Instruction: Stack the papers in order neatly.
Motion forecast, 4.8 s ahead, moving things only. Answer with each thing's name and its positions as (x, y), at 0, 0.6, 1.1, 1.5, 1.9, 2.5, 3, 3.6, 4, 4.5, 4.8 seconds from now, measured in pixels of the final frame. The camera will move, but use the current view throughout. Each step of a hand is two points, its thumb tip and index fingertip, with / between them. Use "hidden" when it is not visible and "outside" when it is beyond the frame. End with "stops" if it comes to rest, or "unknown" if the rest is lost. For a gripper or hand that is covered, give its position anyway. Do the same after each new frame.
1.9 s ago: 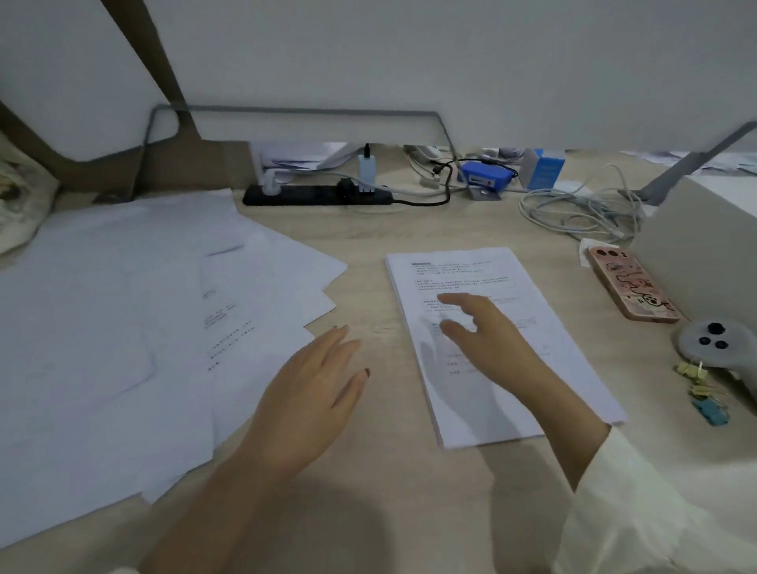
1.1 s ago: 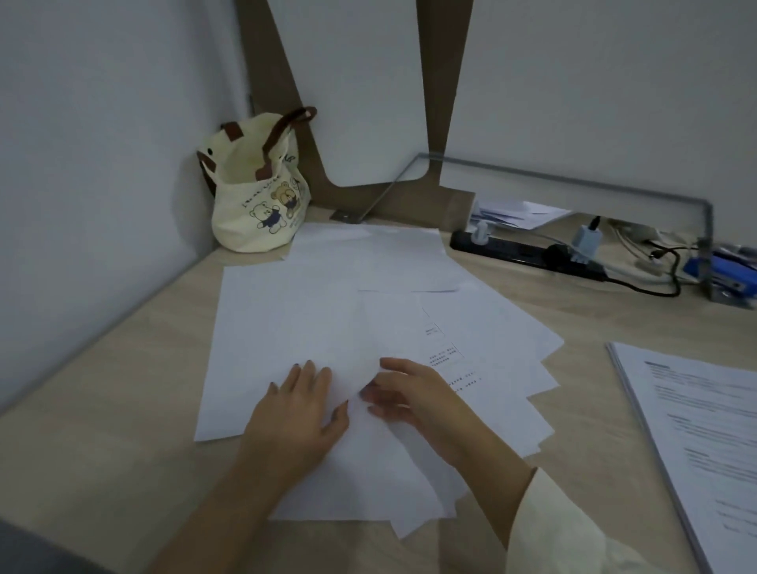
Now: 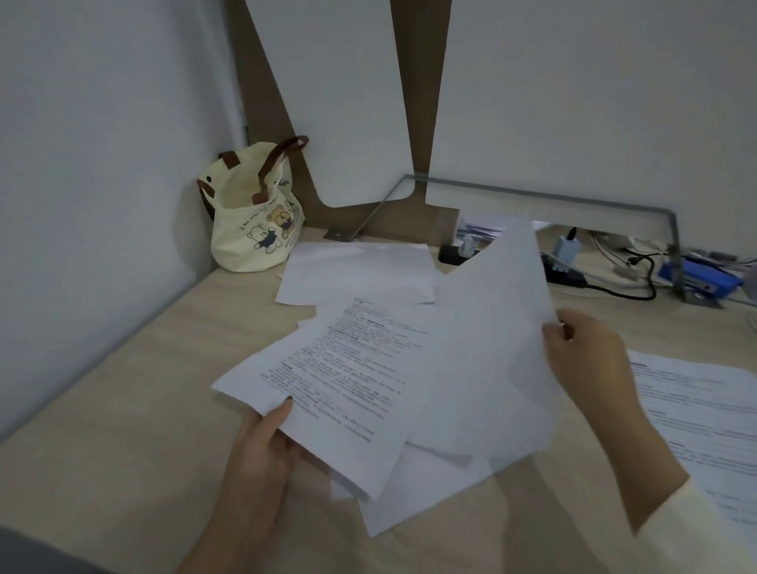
printed paper sheet: (337, 385) (341, 414) (341, 418) (349, 400) (354, 384) (335, 369) (323, 419) hidden hidden hidden hidden
printed paper sheet: (485, 355) (458, 403) (450, 415) (458, 405) (473, 389) (479, 410) (391, 433) (333, 386) (330, 381) (324, 368) (317, 353)
paper sheet with text boxes: (355, 272) (355, 272) (355, 272) (355, 272) (355, 272) (355, 272) (355, 272) (361, 264) (366, 268) (380, 256) (394, 202)
left hand: (291, 398)/(297, 373) (334, 443)/(327, 406) (316, 373)/(322, 378) (321, 385)/(326, 377) (318, 384)/(326, 379) (312, 388)/(328, 378) (342, 385)/(345, 374) (266, 365)/(273, 365) (256, 367)/(267, 360) (250, 364)/(261, 352) (250, 361)/(257, 349)
right hand: (557, 325)/(543, 338) (396, 397)/(400, 406) (498, 400)/(534, 377) (504, 401)/(556, 388) (539, 396)/(545, 399) (550, 343)/(539, 341) (375, 370)/(361, 350) (411, 295)/(423, 275) (402, 306)/(407, 281) (434, 281)/(432, 287) (459, 240)/(450, 246)

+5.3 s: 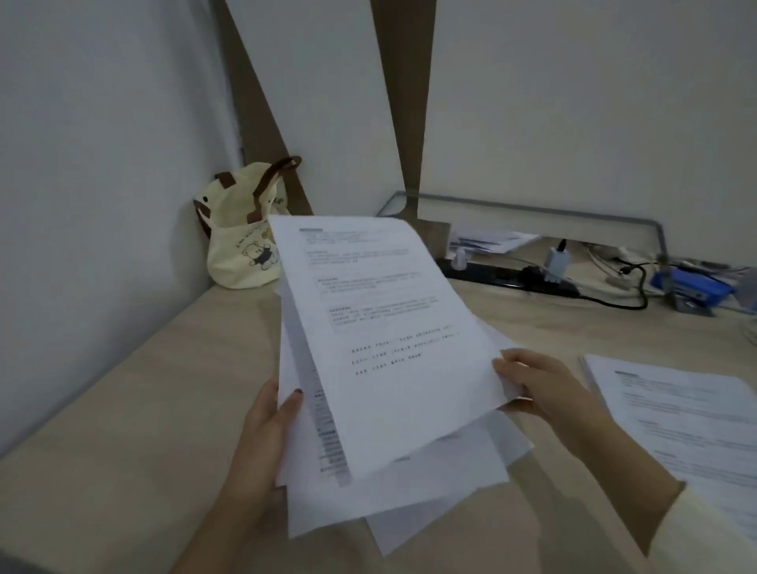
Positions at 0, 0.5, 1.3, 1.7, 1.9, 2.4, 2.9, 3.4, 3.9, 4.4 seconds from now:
printed paper sheet: (325, 462) (338, 300) hidden hidden hidden hidden hidden hidden hidden hidden
paper sheet with text boxes: (384, 331) (368, 419) (299, 406) (293, 403) (287, 403) (298, 386) hidden hidden hidden hidden
paper sheet with text boxes: hidden hidden (422, 406) (419, 396) (452, 359) (417, 339) (371, 407) (403, 348) (439, 309) (472, 321)
left hand: (303, 390)/(311, 378) (297, 410)/(305, 406) (225, 428)/(224, 405) (218, 431)/(217, 407) (216, 430)/(214, 407) (261, 414)/(262, 394) (315, 410)/(321, 395) (335, 367)/(339, 341) (367, 338)/(369, 308) (406, 342)/(408, 321)
right hand: (493, 361)/(483, 367) (479, 437)/(476, 442) (448, 413)/(487, 391) (471, 397)/(482, 389) (539, 368)/(527, 361) (497, 374)/(488, 381) (460, 418)/(455, 410) (476, 353)/(464, 328) (507, 331)/(502, 300) (560, 355)/(546, 341)

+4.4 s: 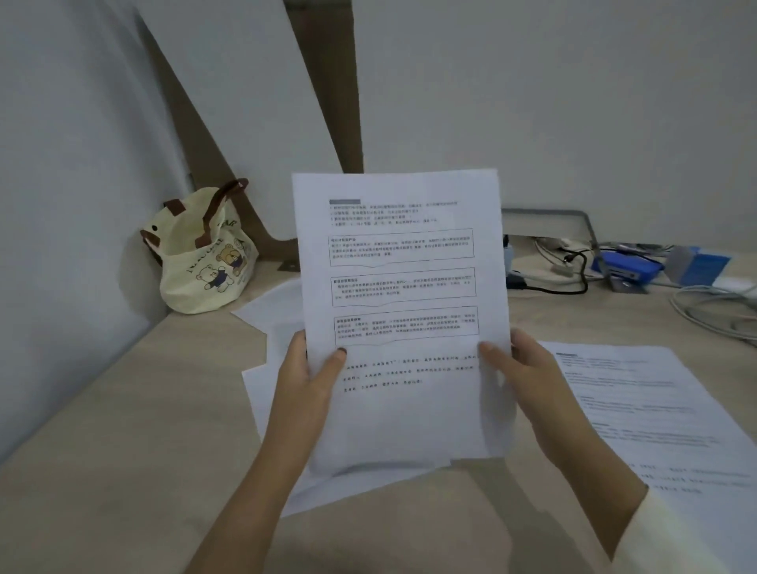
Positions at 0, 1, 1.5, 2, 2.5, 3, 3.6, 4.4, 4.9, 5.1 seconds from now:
paper sheet with text boxes: (405, 320) (666, 452) hidden hidden hidden hidden hidden hidden hidden hidden
printed paper sheet: (270, 391) (270, 391) (270, 391) (345, 386) (305, 348) (298, 408) (283, 410) (262, 437) (278, 396) (273, 405)
printed paper sheet: (343, 485) (343, 485) (343, 485) (343, 485) (343, 485) (334, 399) (330, 364) (297, 453) (262, 430) (259, 416)
left hand: (342, 346)/(342, 326) (596, 433)/(588, 393) (510, 400)/(501, 368) (358, 491)/(341, 446) (260, 390)/(262, 375) (233, 434)/(235, 419) (211, 443)/(211, 418) (223, 438)/(240, 434) (245, 430)/(244, 444) (236, 441)/(244, 437)
right hand: (486, 343)/(474, 331) (755, 455)/(743, 440) (588, 411)/(578, 391) (392, 418)/(403, 382) (407, 401)/(428, 361) (385, 417)/(427, 389) (461, 375)/(451, 372) (412, 361)/(395, 353) (328, 374)/(308, 367) (301, 379)/(288, 367)

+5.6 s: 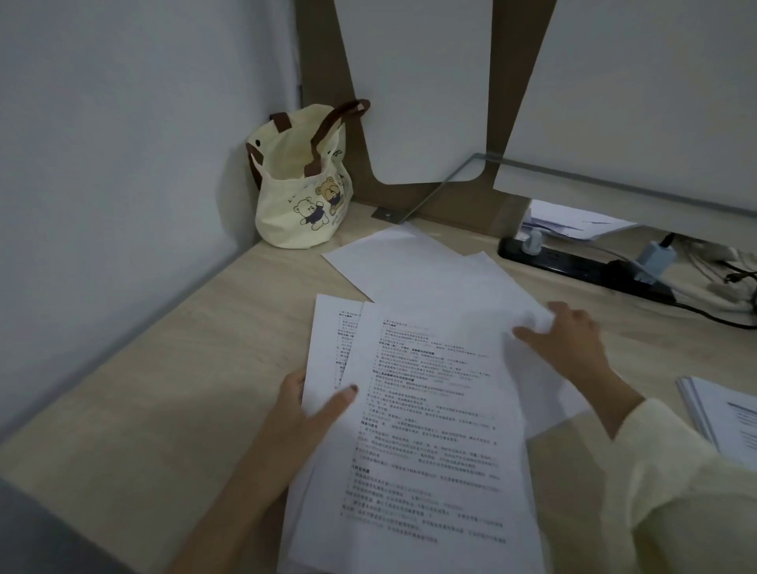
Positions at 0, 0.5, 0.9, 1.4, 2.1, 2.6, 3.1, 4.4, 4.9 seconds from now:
printed paper sheet: (331, 349) (323, 342) (300, 345) hidden hidden hidden hidden hidden hidden
printed paper sheet: (426, 438) (406, 443) (403, 421) (382, 497) (340, 526) hidden hidden hidden hidden
printed paper sheet: (503, 325) (526, 353) (643, 302) (442, 410) (430, 419) (429, 437) (427, 442) (458, 443) (454, 445)
left hand: (352, 389)/(326, 366) (339, 421)/(306, 348) (319, 413)/(340, 394) (356, 394)/(357, 400) (344, 408)/(355, 407) (328, 389)/(354, 375) (331, 391)/(357, 392) (357, 399)/(352, 433) (364, 418)/(379, 412)
right hand: (516, 329)/(550, 307) (560, 364)/(577, 366) (717, 307)/(695, 283) (401, 456)/(387, 452) (522, 407)/(517, 419) (519, 430)/(501, 440) (516, 436)/(500, 440) (550, 426)/(536, 432) (515, 411)/(521, 399)

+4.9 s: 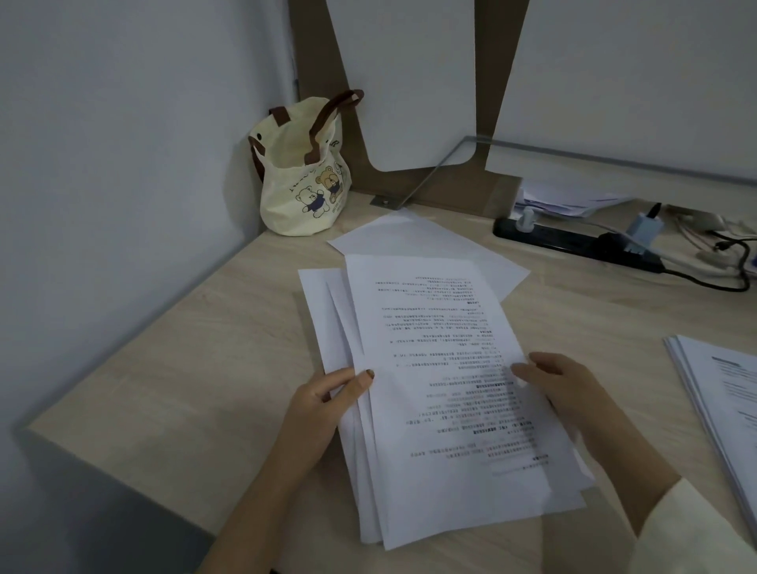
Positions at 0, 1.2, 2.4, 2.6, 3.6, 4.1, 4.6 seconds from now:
printed paper sheet: (450, 391) (477, 425) (339, 364) (343, 361) (381, 406) (371, 435) (389, 368)
printed paper sheet: (426, 243) (426, 243) (434, 256) (469, 267) (486, 366) (469, 383) (519, 424)
left hand: (369, 375)/(382, 370) (337, 341)/(361, 362) (266, 355)/(257, 340) (278, 356)/(263, 331) (366, 367)/(371, 340) (360, 356)/(349, 326) (332, 362)/(344, 333)
right hand: (508, 367)/(515, 359) (502, 331)/(486, 327) (443, 317)/(457, 296) (471, 328)/(488, 306) (562, 413)/(547, 405) (578, 406)/(559, 398) (498, 299)/(492, 300)

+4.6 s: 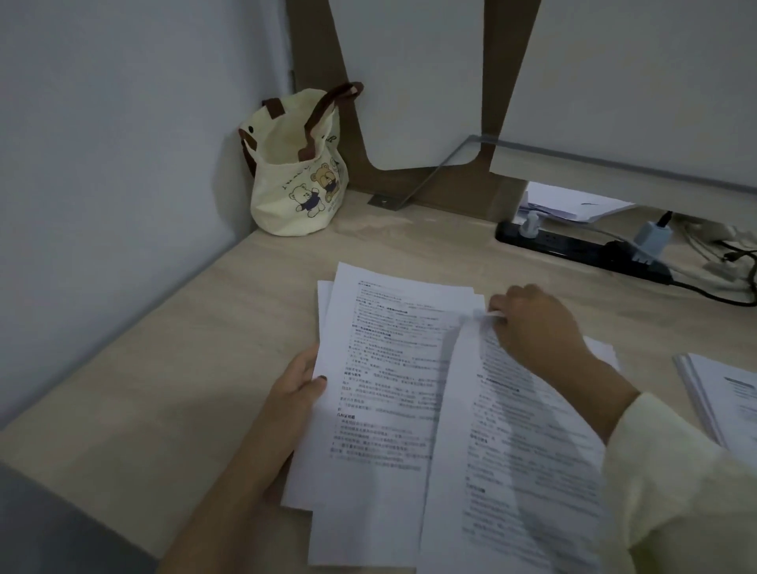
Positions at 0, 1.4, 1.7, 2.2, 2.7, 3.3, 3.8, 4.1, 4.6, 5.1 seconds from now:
printed paper sheet: (384, 385) (533, 85) hidden hidden hidden hidden hidden hidden hidden hidden
printed paper sheet: (526, 456) (548, 311) (635, 314) (637, 339) outside outside hidden hidden hidden hidden
thick stack of printed papers: (724, 402) (724, 402) (724, 402) (724, 402) (724, 402) (724, 402) outside outside outside outside
left hand: (322, 378)/(336, 345) (433, 315)/(437, 284) (536, 332)/(538, 292) (557, 383)/(557, 351) (741, 402)/(741, 374) outside (705, 456)/(689, 411) (737, 390)/(660, 355) outside (721, 355)/outside
right hand: (502, 311)/(495, 311) (646, 303)/(638, 264) outside/(753, 296) (729, 424)/(718, 379) outside outside outside outside outside outside

